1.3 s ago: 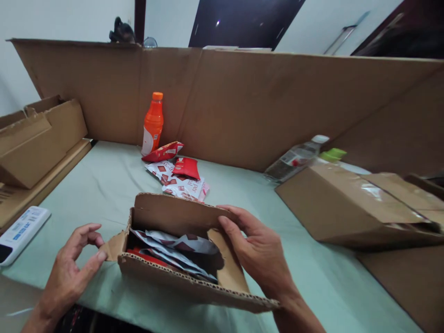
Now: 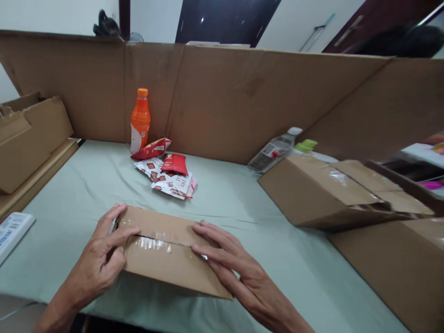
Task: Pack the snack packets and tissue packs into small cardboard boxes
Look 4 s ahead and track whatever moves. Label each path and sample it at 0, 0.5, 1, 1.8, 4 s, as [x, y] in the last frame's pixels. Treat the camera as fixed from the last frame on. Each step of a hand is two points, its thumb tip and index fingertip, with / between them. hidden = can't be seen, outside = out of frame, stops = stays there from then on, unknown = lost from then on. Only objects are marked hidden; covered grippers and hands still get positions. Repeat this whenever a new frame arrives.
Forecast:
small taped cardboard box: [168, 252] [170, 252] [155, 241] [355, 255] [338, 241]
left hand: [117, 245]/[140, 233] [119, 242]/[140, 234] [126, 235]/[141, 227] [257, 286]/[266, 273] outside
right hand: [213, 260]/[192, 247] [210, 305]/[188, 252] [209, 306]/[190, 254] outside [229, 295]/[219, 289]

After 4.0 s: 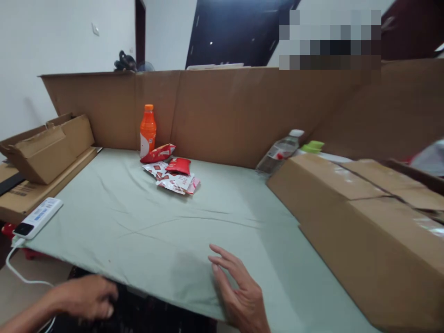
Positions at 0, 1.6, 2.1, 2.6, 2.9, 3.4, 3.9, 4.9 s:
small cardboard box with barcode flap: [38, 154] [150, 201] [148, 196] [147, 192] [144, 200] [154, 206] [160, 211] [160, 211]
red snack bag: [159, 154] [159, 154] [154, 153] [172, 124] [168, 145] [152, 222] [165, 226] [165, 226]
left hand: [112, 311]/[109, 314] [113, 208]/[125, 207] unknown
right hand: [215, 264]/[207, 261] [202, 207]/[196, 205] [164, 154]/[161, 146] [180, 127]/[179, 129] [176, 150]/[179, 152] [166, 217]/[158, 224] [197, 168]/[187, 171] [190, 178]/[181, 185]

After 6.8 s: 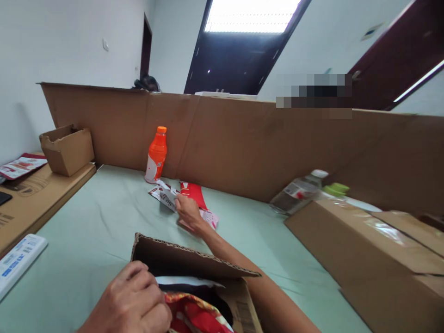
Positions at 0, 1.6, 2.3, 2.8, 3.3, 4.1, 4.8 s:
small cardboard box with barcode flap: [194, 287] [209, 332] [195, 315] [198, 315] [196, 299] [189, 304] [191, 313]
white packet with brown squares: [165, 197] hidden [173, 278] [179, 286] [188, 290] hidden hidden
left hand: [161, 303]/[162, 325] outside/[179, 324] outside outside [140, 317]/[156, 285] [141, 291]/[154, 269] [136, 310]/[157, 288]
right hand: [168, 203]/[170, 197] outside [202, 281]/[195, 282] [201, 280]/[178, 275] [197, 236]/[188, 232] outside/[209, 297] outside/[204, 315]

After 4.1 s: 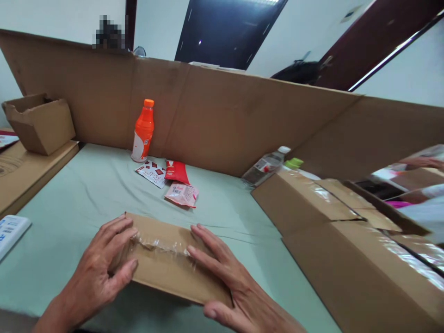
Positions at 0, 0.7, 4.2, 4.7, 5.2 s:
small cardboard box with barcode flap: [172, 257] [168, 262] [273, 199] stops
small cardboard box with torn edges: [42, 124] [42, 124] [42, 124] [51, 128] hidden
left hand: [130, 253]/[141, 234] [126, 269]/[144, 249] unknown
right hand: [204, 311]/[189, 250] [206, 321]/[184, 265] [218, 247]/[214, 241] unknown

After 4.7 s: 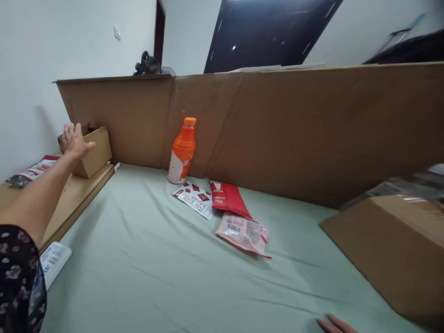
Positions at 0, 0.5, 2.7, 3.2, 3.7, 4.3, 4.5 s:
small cardboard box with torn edges: [92, 152] hidden hidden outside outside outside outside
red snack bag with printed front: [229, 199] [229, 199] outside outside hidden [202, 322] [177, 320]

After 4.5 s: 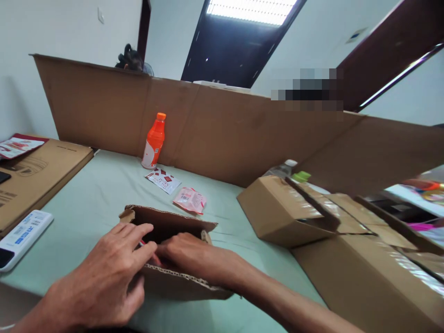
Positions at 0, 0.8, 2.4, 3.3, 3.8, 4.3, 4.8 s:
small cardboard box with torn edges: [173, 254] [181, 255] [177, 251] [176, 247] [172, 243] [180, 247] [182, 254]
white packet with brown squares: [163, 180] [163, 180] [163, 180] [163, 180] [165, 179] [168, 191] [176, 227]
pink snack packet: [190, 201] [187, 198] [215, 214] [166, 254] stops
left hand: [135, 273]/[156, 256] [141, 275]/[147, 272] [137, 269]/[149, 275] [137, 266]/[144, 273] [136, 258]/[141, 270] [135, 267]/[150, 270] [133, 269]/[146, 270]
right hand: [160, 260]/[166, 271] [188, 204]/[180, 195] [231, 205]/[209, 194] [177, 191]/[175, 190] [166, 192]/[169, 187] unknown

